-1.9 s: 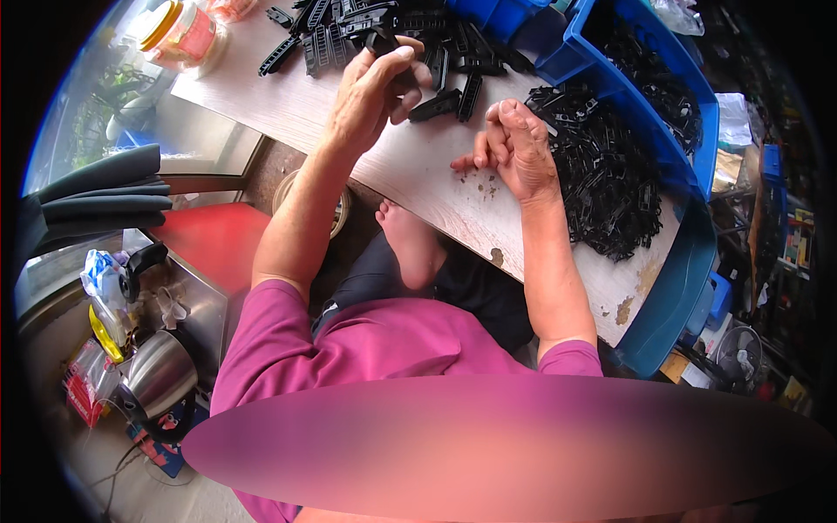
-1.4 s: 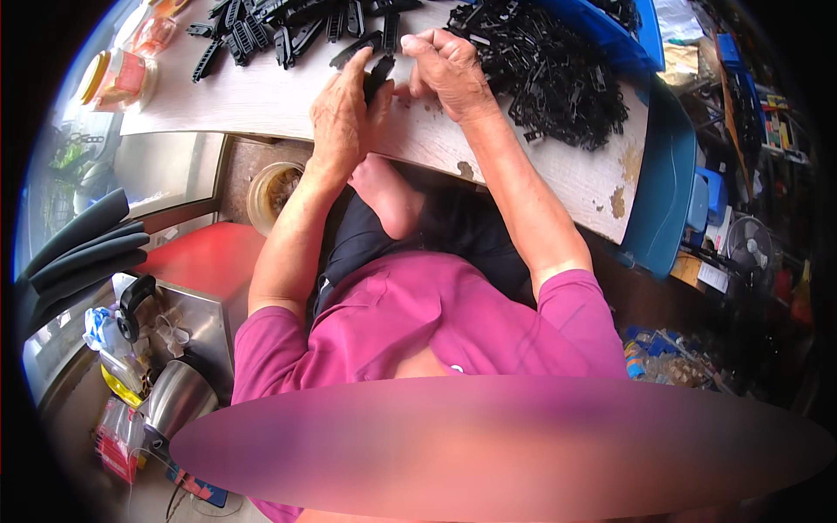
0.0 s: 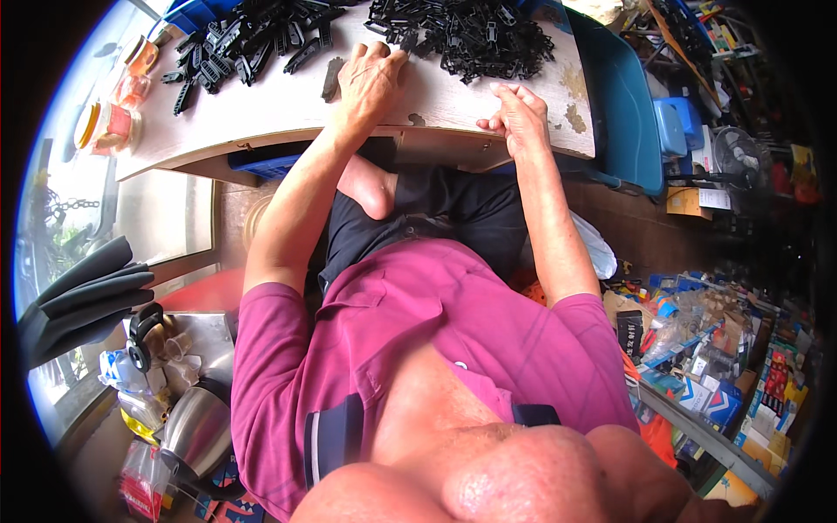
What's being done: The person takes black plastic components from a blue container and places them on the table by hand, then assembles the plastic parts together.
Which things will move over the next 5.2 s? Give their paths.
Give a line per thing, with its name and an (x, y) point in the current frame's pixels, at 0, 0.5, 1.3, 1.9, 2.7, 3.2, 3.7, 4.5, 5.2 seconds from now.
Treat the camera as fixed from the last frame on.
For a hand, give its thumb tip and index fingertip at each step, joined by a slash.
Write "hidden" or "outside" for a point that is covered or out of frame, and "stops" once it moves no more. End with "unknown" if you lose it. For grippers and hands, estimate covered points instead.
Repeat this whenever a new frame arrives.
long black plastic housing: (332, 78) (332, 78) (332, 78) (332, 78) (374, 78) (392, 88) (394, 88) (341, 71) (326, 69)
small black plastic clip: hidden hidden (433, 70) (450, 81) (445, 72) (417, 82) (410, 84) hidden hidden
left hand: (407, 66)/(401, 59) (403, 66)/(399, 62) (438, 79)/(439, 63) (390, 83)/(401, 54) (378, 82)/(371, 70) (400, 97)/(399, 79) (400, 97)/(401, 81) (353, 72)/(346, 64) (338, 71)/(330, 61)
right hand: (494, 85)/(495, 92) (477, 78)/(480, 86) (446, 69)/(443, 81) (462, 75)/(461, 83) (460, 66)/(459, 75) (429, 70)/(433, 78) (420, 75)/(425, 82) (386, 41)/(392, 45) (368, 32)/(376, 32)

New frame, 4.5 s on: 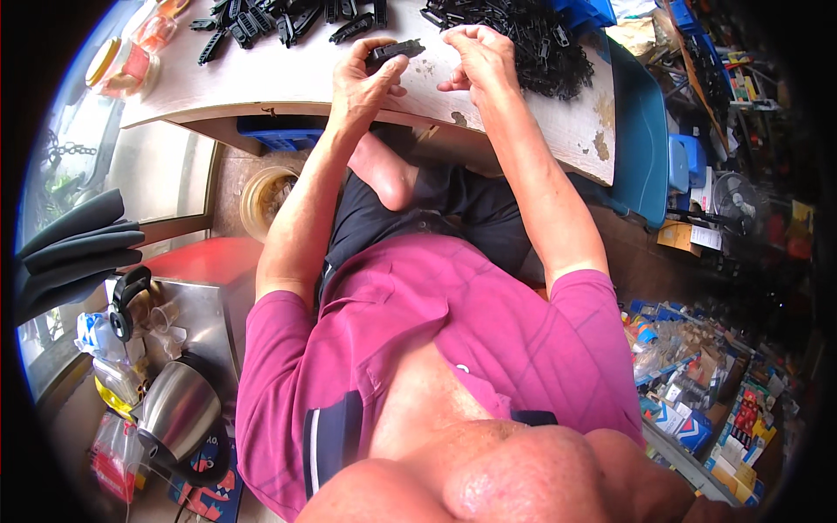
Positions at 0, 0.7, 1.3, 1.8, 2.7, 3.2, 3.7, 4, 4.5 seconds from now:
long black plastic housing: (394, 52) (379, 47) (395, 55) (403, 82) (429, 113) (431, 114) (430, 117) (441, 123) (522, 117)
small black plastic clip: hidden hidden hidden (448, 84) (444, 97) (445, 104) (441, 107) hidden hidden
left hand: (406, 56)/(396, 47) (391, 52)/(382, 40) (396, 60)/(387, 49) (406, 93)/(397, 76) (438, 121)/(431, 110) (435, 124)/(427, 107) (431, 111)/(426, 109) (437, 120)/(434, 122) (463, 91)/(459, 59)
right hand: (444, 33)/(448, 38) (422, 20)/(429, 21) (416, 57)/(415, 64) (462, 73)/(453, 82) (462, 95)/(454, 98) (461, 99)/(453, 105) (454, 102)/(446, 110) (463, 112)/(451, 128) (546, 115)/(539, 140)

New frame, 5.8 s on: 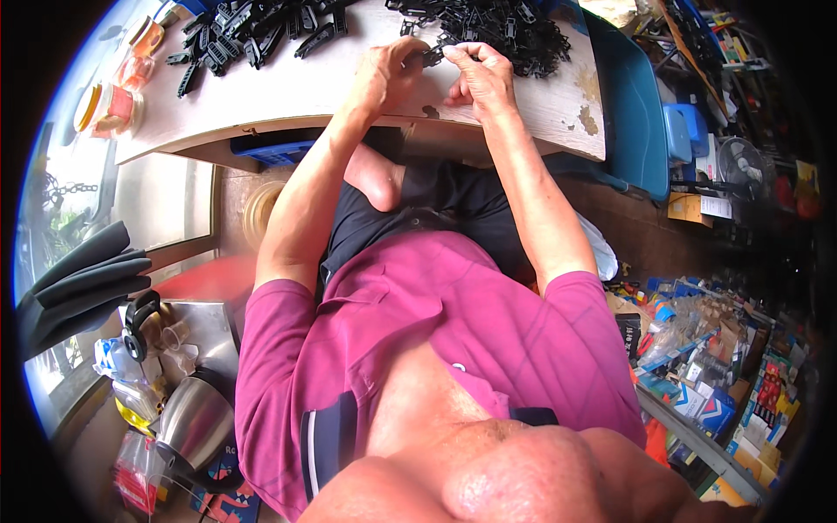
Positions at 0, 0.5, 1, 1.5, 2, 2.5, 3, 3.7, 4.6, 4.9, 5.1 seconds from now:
long black plastic housing: (315, 39) (315, 39) (323, 49) (330, 57) (336, 65) (328, 62) (340, 50) (399, 77) (401, 78) (392, 78) (341, 59)
small black plastic clip: (435, 54) (444, 57) (452, 60) (451, 65) (451, 66) (453, 66) (450, 65) (426, 70) hidden hidden hidden
left hand: (419, 59)/(426, 48) (413, 45)/(413, 35) (323, 46)/(314, 33) (342, 48)/(338, 38) (331, 68)/(328, 56) (318, 70)/(312, 52) (344, 66)/(334, 58) (407, 88)/(409, 69) (416, 86)/(419, 68) (401, 73)/(401, 72) (364, 55)/(361, 50)
right hand: (447, 49)/(451, 56) (464, 49)/(466, 56) (467, 53)/(467, 62) (467, 58)/(469, 70) (467, 60)/(469, 70) (468, 60)/(469, 72) (468, 58)/(466, 68) (440, 59)/(444, 67) (429, 65)/(434, 74) (411, 64)/(422, 71) (412, 36)/(415, 43)

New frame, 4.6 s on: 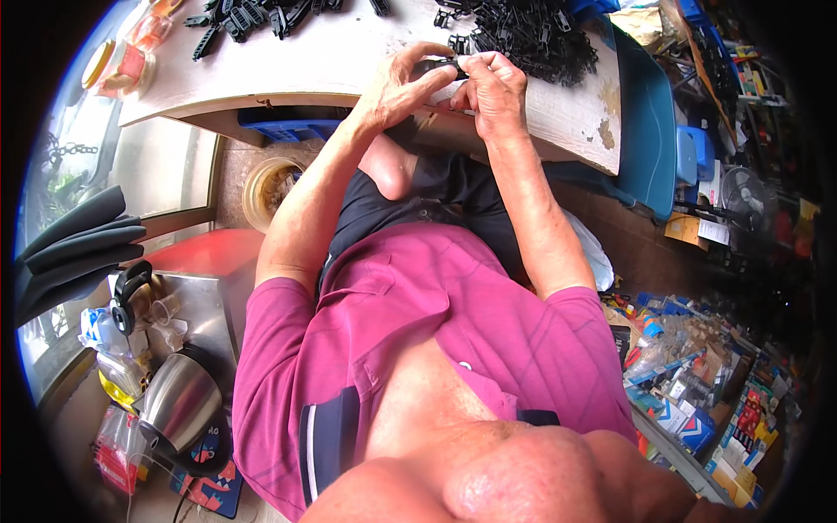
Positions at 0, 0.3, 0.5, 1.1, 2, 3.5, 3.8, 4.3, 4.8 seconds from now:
long black plastic housing: (437, 67) (431, 66) (382, 40) (384, 41) (398, 21) (415, 98) (428, 104) (514, 86) hidden
small black plastic clip: (459, 43) (459, 43) (459, 43) (459, 43) (459, 43) (459, 43) (459, 43) (459, 43) (438, 29)
left hand: (445, 77)/(449, 59) (432, 61)/(430, 60) (396, 38)/(392, 33) (397, 48)/(387, 33) (406, 28)/(397, 16) (417, 96)/(411, 90) (423, 98)/(422, 100) (460, 61)/(444, 35) (434, 33)/(431, 27)
right hand: (462, 58)/(466, 68) (443, 54)/(453, 63) (447, 26)/(449, 34) outside (416, 30)/(414, 50) (438, 84)/(439, 99) (448, 85)/(438, 109) (539, 84)/(537, 116) (613, 90)/(606, 91)

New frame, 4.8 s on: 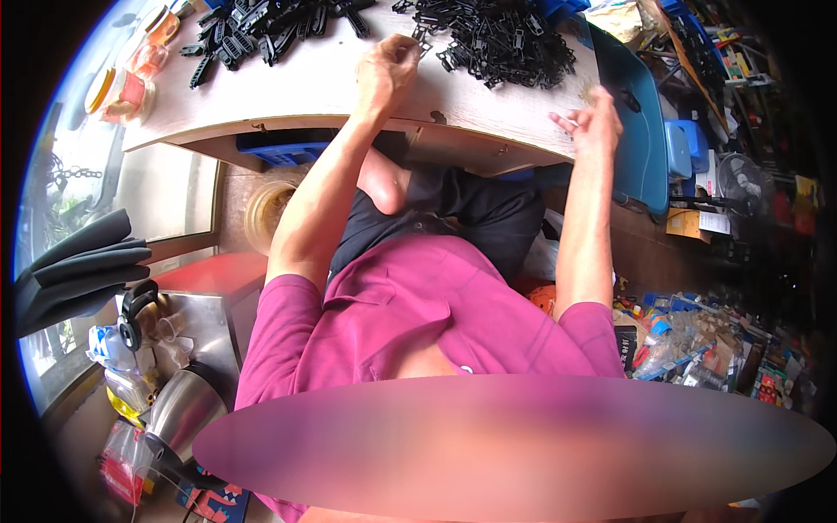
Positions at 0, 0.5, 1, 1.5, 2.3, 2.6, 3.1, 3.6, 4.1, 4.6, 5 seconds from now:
long black plastic housing: (357, 24) (357, 24) (357, 24) (360, 35) (366, 54) (389, 58) (436, 80) (434, 83) (380, 58) stops
small black plastic clip: (421, 46) (462, 78) (456, 84) (465, 85) (460, 80) (464, 78) (454, 78) hidden hidden hidden hidden
left hand: (417, 49)/(415, 44) (452, 79)/(455, 83) (441, 81)/(451, 81) (370, 38)/(378, 27) (362, 63)/(351, 46) (393, 68)/(384, 53) (437, 89)/(438, 71) (445, 87)/(446, 74) (393, 59)/(386, 51) (398, 68)/(389, 55) (401, 68)/(390, 54)
right hand: (595, 89)/(589, 91) (474, 84)/(468, 78) (470, 86)/(470, 87) (481, 84)/(482, 88) (476, 78)/(475, 83) (480, 75)/(481, 84) (467, 72)/(470, 84) (456, 78)/(461, 85) (439, 28)/(444, 36) outside (417, 1)/(430, 4)

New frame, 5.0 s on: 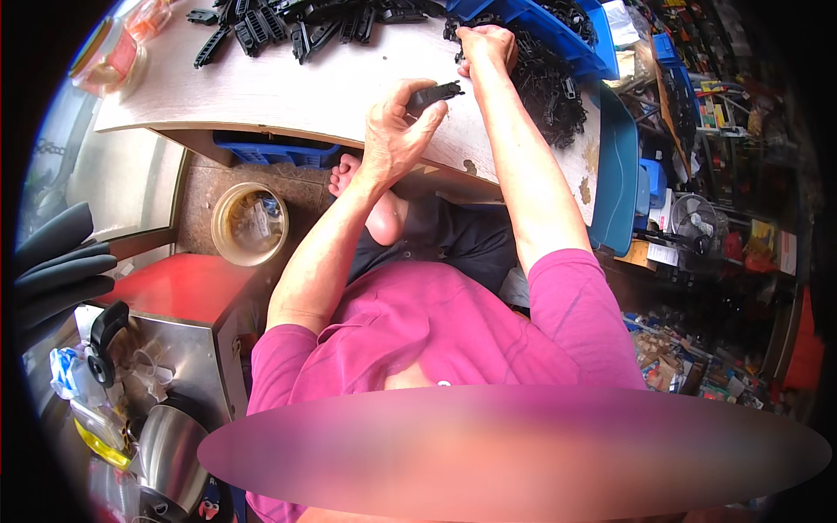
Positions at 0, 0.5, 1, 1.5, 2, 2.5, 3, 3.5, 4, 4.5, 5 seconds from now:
right hand: (459, 30)/(470, 36) (452, 29)/(461, 31) (451, 30)/(456, 30) (450, 33)/(461, 35) (443, 34)/(460, 32) (449, 28)/(456, 30) (448, 31)/(455, 32) (449, 31)/(457, 31) (494, 29)/(500, 34) (485, 37)/(493, 41) (496, 39)/(501, 45)

